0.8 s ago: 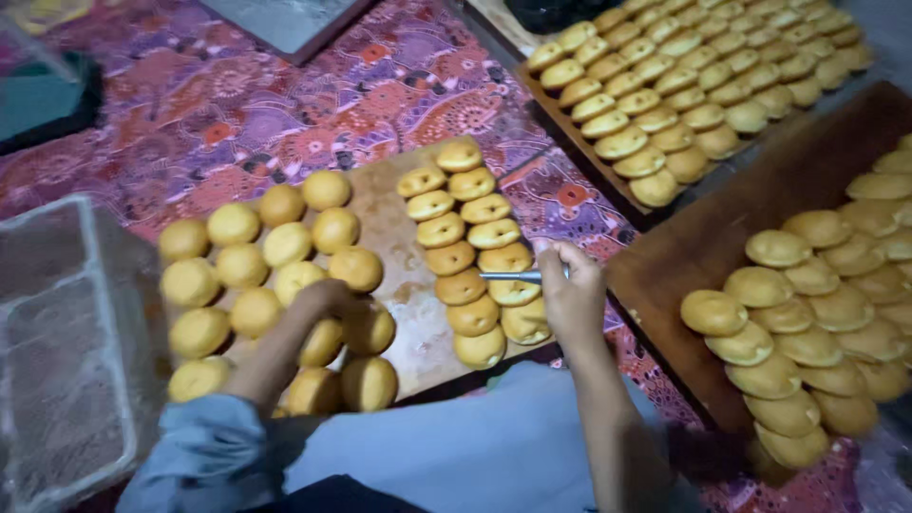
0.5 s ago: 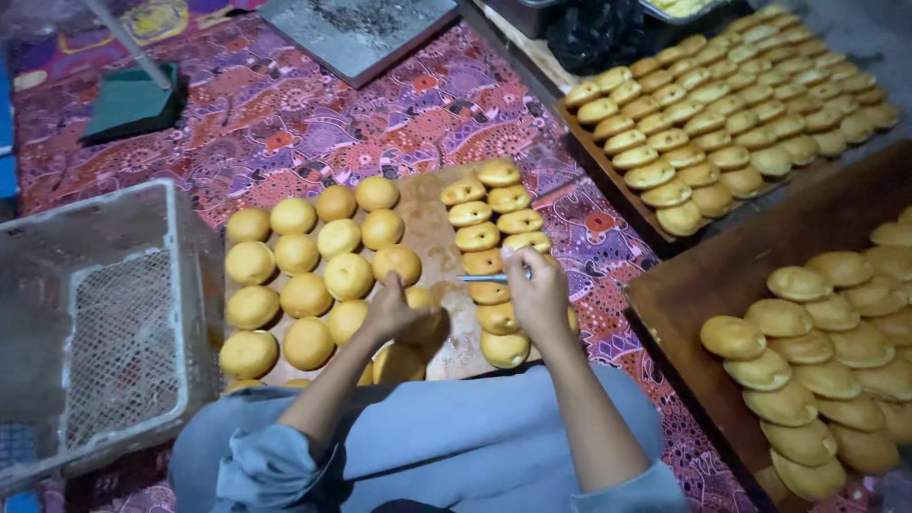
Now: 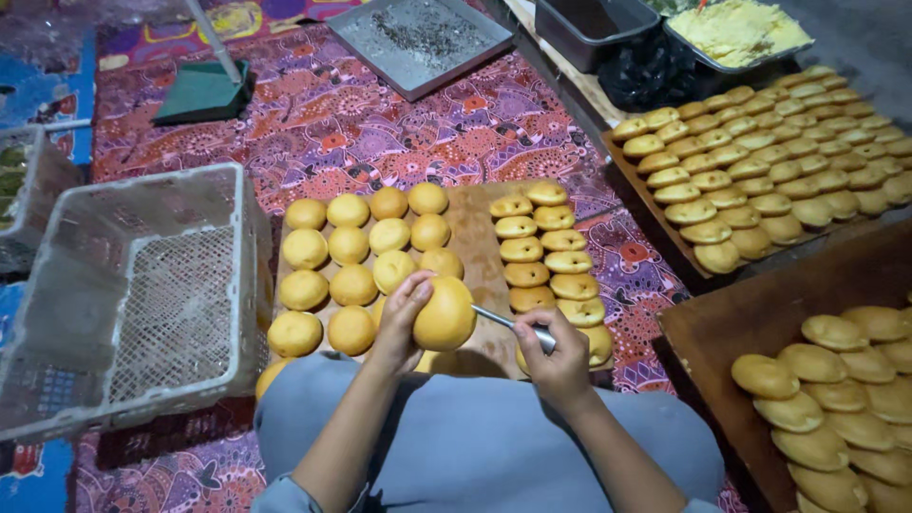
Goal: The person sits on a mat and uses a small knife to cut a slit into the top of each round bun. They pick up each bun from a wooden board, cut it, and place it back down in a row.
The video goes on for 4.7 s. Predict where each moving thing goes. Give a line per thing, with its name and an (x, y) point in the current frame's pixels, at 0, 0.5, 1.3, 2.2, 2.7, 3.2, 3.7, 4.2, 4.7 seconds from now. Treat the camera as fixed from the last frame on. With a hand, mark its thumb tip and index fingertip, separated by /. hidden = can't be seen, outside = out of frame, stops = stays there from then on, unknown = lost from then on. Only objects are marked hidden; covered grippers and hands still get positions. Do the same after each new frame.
small metal knife: (510, 323) (509, 352) (530, 339) (546, 348) (609, 320) (661, 300) (640, 303) (582, 279) (570, 343)
round golden bun: (443, 313) (477, 340) (487, 338) (517, 360) (575, 324) (515, 179) stops
round golden bun: (438, 363) (438, 363) (438, 363) (438, 363) (438, 363) (438, 363) (438, 363) (438, 363) (457, 359)
left hand: (427, 285)/(435, 273) (483, 311)/(491, 301) (490, 307)/(501, 304) (507, 322)/(519, 313) (565, 365)/(579, 297) (501, 194)/(509, 173) (489, 197)/(494, 179) (443, 316)/(429, 309) (453, 376)/(442, 334)
right hand: (519, 325)/(525, 322) (504, 332)/(512, 343) (518, 313)/(521, 327) (531, 323)/(533, 333) (607, 298)/(607, 292) (690, 281)/(677, 305) (662, 281)/(653, 302) (596, 280)/(594, 281) (584, 342)/(582, 342)

